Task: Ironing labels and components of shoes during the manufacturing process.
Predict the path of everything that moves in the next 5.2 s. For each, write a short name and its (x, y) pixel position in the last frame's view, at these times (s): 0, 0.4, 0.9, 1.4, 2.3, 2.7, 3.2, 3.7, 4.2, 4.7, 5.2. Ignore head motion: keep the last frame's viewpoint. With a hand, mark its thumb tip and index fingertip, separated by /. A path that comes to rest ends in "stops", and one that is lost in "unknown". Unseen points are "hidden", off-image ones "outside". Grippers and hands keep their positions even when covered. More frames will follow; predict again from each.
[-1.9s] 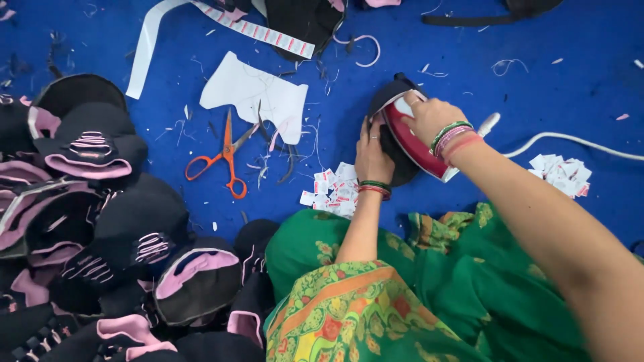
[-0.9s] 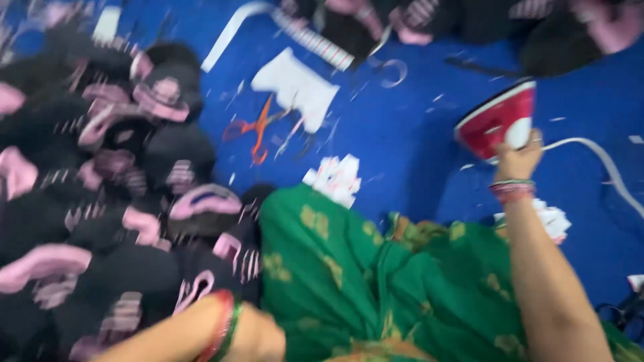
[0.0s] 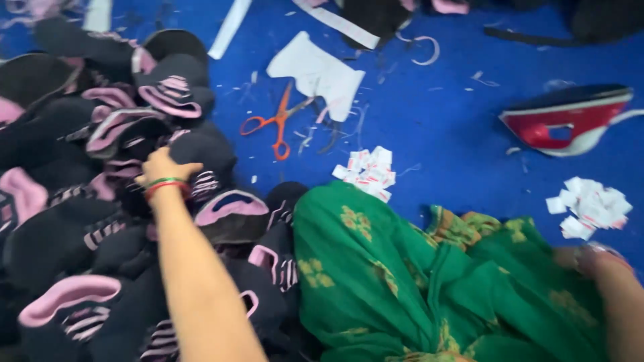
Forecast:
black shoe upper with pink lining: (201, 164) (419, 79) (459, 144) (480, 142) (475, 252) hidden hidden hidden hidden hidden hidden
black shoe upper with pink lining: hidden (217, 143) (217, 143) (217, 143) (217, 143) (217, 143) (454, 118) (442, 160) (452, 156) (448, 155) (445, 151)
small white label with red print: hidden hidden hidden hidden hidden hidden hidden hidden (389, 172) (374, 167) (468, 158)
left hand: (201, 170)/(169, 150) (404, 119)/(419, 114) (423, 153)/(436, 149) (448, 148)/(453, 115) (274, 243)/(283, 228) (211, 175)/(208, 152) (432, 151)/(413, 142) (456, 189)/(452, 167) (380, 173)/(386, 164) (369, 166)/(370, 162) (453, 152)/(463, 150)
right hand: (582, 246)/(583, 240) (520, 221)/(525, 215) (460, 170)/(473, 150) (510, 148)/(546, 133) (455, 217)/(439, 197) (455, 42)/(451, 60) (445, 146)/(444, 132) (489, 158)/(524, 138) (457, 182)/(458, 140) (455, 183)/(457, 141) (452, 181)/(463, 147)

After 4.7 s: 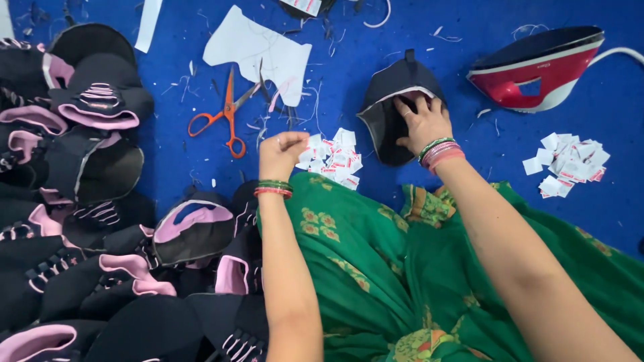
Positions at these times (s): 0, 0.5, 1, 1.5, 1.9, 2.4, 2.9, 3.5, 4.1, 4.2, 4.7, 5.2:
red and white electric iron: (535, 70) (535, 70) (535, 70) (535, 70) (535, 70) (535, 70) (529, 52) (423, 131) (418, 135) (419, 134) (410, 113) (408, 119)
black shoe upper with pink lining: (402, 109) (399, 105) (392, 115) (390, 113) (394, 111) (395, 111) (413, 100) (418, 98) (413, 101) (412, 100) stops
small white label with red print: (305, 147) (399, 122) (398, 94) (394, 92) (395, 93) (398, 95) (399, 92) stops
left hand: (305, 144)/(306, 139) (390, 113)/(401, 108) (390, 82)/(394, 78) (384, 120)/(390, 97) (386, 117)/(391, 93) (386, 119)/(393, 96) (390, 116)/(397, 91) (391, 115)/(395, 90) (382, 114)/(373, 97) (384, 117)/(370, 94) (380, 118)/(382, 76) (379, 120)/(380, 77)
right hand: (401, 144)/(396, 99) (399, 142)/(403, 104) (396, 147)/(408, 92) (399, 145)/(401, 92) (399, 142)/(401, 91) (409, 136)/(415, 100) (541, 79)/(573, 66) (425, 125)/(432, 92) (419, 117)/(429, 88) (423, 117)/(436, 87) (408, 100)/(417, 72) (412, 108)/(421, 78)

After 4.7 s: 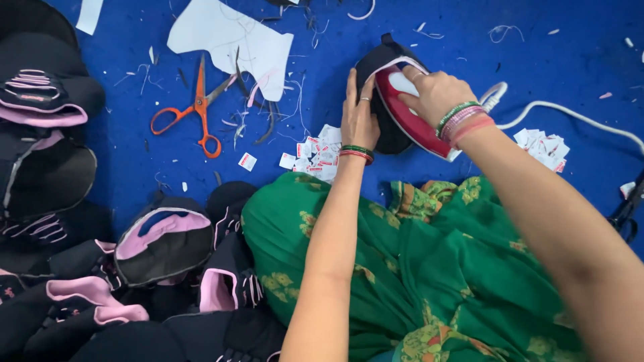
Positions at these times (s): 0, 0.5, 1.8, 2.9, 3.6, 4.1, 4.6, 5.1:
red and white electric iron: (415, 111) (415, 116) (422, 148) (427, 123) (480, 51) (494, 62) (514, 68) (514, 68)
black shoe upper with pink lining: (390, 96) (389, 100) (397, 134) (388, 101) hidden hidden hidden hidden
black shoe upper with pink lining: (40, 82) (40, 82) (40, 82) (40, 82) (40, 82) (37, 122) (397, 103) (412, 130)
left hand: (367, 117)/(373, 75) (366, 120)/(370, 75) (373, 146)/(375, 100) (366, 115)/(371, 81) outside (76, 155)/(46, 170) (368, 77)/(356, 43) (279, 140)/(281, 134)
right hand: (401, 99)/(408, 72) (407, 107)/(414, 78) (399, 125)/(402, 104) (423, 118)/(424, 95) (508, 42)/(499, 28) (501, 88)/(509, 77) (419, 136)/(415, 109) (425, 150)/(449, 137)

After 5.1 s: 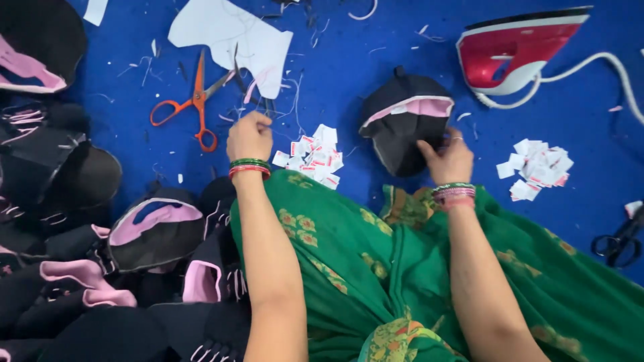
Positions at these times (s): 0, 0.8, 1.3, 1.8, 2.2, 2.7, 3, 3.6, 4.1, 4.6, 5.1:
black shoe upper with pink lining: (406, 123) (430, 146) (411, 193) hidden hidden hidden hidden hidden hidden hidden hidden
black shoe upper with pink lining: (60, 171) (60, 171) (60, 171) (90, 218) (319, 141) (384, 146) (384, 130) (376, 127) (369, 117) (369, 117) (372, 130)
small white label with red print: (247, 164) (247, 164) (247, 164) (247, 164) (247, 164) (247, 164) (247, 164) (247, 164) (247, 164) (245, 159) (362, 175)
small white label with red print: hidden hidden hidden hidden hidden hidden hidden (297, 154) (345, 168) (265, 104) (183, 38)
left hand: (267, 128)/(270, 121) (371, 172)/(398, 140) (268, 249)/(269, 229) (85, 229)/outside (289, 141)/(269, 65) (356, 96)/(352, 65) (250, 147)/(242, 137) (287, 157)/(288, 152) (334, 172)/(339, 148) (240, 157)/(228, 152) (360, 163)/(364, 162)
right hand: (418, 144)/(444, 131) (441, 160)/(455, 127) (395, 169)/(384, 144) (272, 40)/(253, 16) (342, 180)/(330, 151) (390, 177)/(420, 134) (396, 158)/(419, 133) (370, 145)/(382, 105) (350, 161)/(346, 163) (384, 142)/(388, 131) (373, 150)/(385, 105)

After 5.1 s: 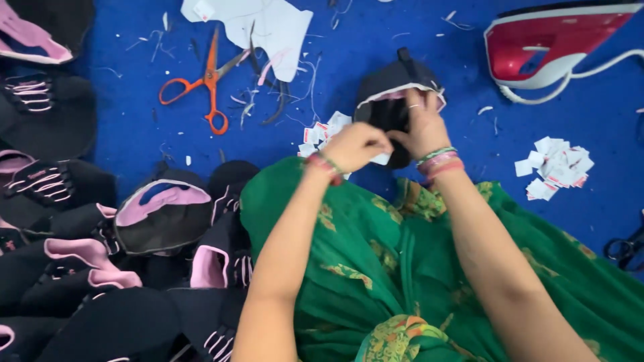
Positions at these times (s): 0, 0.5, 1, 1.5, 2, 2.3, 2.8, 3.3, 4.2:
red and white electric iron: (551, 45) (551, 45) (551, 45) (551, 45) (551, 45) (551, 45) (551, 45) (539, 45) (451, 112)
black shoe upper with pink lining: (397, 109) (403, 103) (403, 100) (410, 85) (409, 84) (408, 84) (403, 85) stops
small white label with red print: (380, 158) (395, 86) (399, 86) (402, 65) stops
left hand: (380, 145)/(384, 144) (393, 77)/(398, 71) (394, 82)/(398, 78) (392, 86)/(401, 69) (387, 93)/(394, 70) (386, 96)/(393, 69) (384, 94)/(391, 69) (390, 92)/(394, 66) (392, 91)/(396, 66)
right hand: (393, 133)/(409, 86) (385, 133)/(402, 91) (384, 131)/(400, 93) (399, 115)/(408, 71) (397, 117)/(407, 72) (397, 117)/(407, 74) (467, 103)/(485, 97) (542, 44)/(575, 30) (431, 91)/(463, 71)

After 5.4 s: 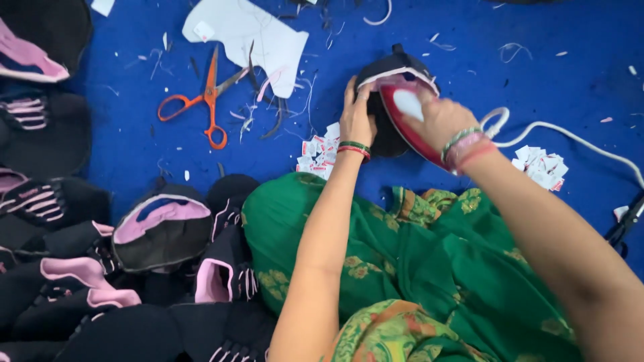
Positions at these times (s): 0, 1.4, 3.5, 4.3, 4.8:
red and white electric iron: (418, 123) (428, 130) (509, 38) (572, 103) (572, 103)
black shoe upper with pink lining: (162, 231) (162, 231) (162, 231) (162, 231) (159, 205)
left hand: (363, 116)/(369, 77) (369, 113)/(373, 79) outside (123, 285)/(102, 233) (109, 189)/(104, 178)
right hand: (405, 118)/(423, 94) (407, 112)/(433, 94) (493, 76)/(515, 59) (590, 195)/(556, 187) unknown

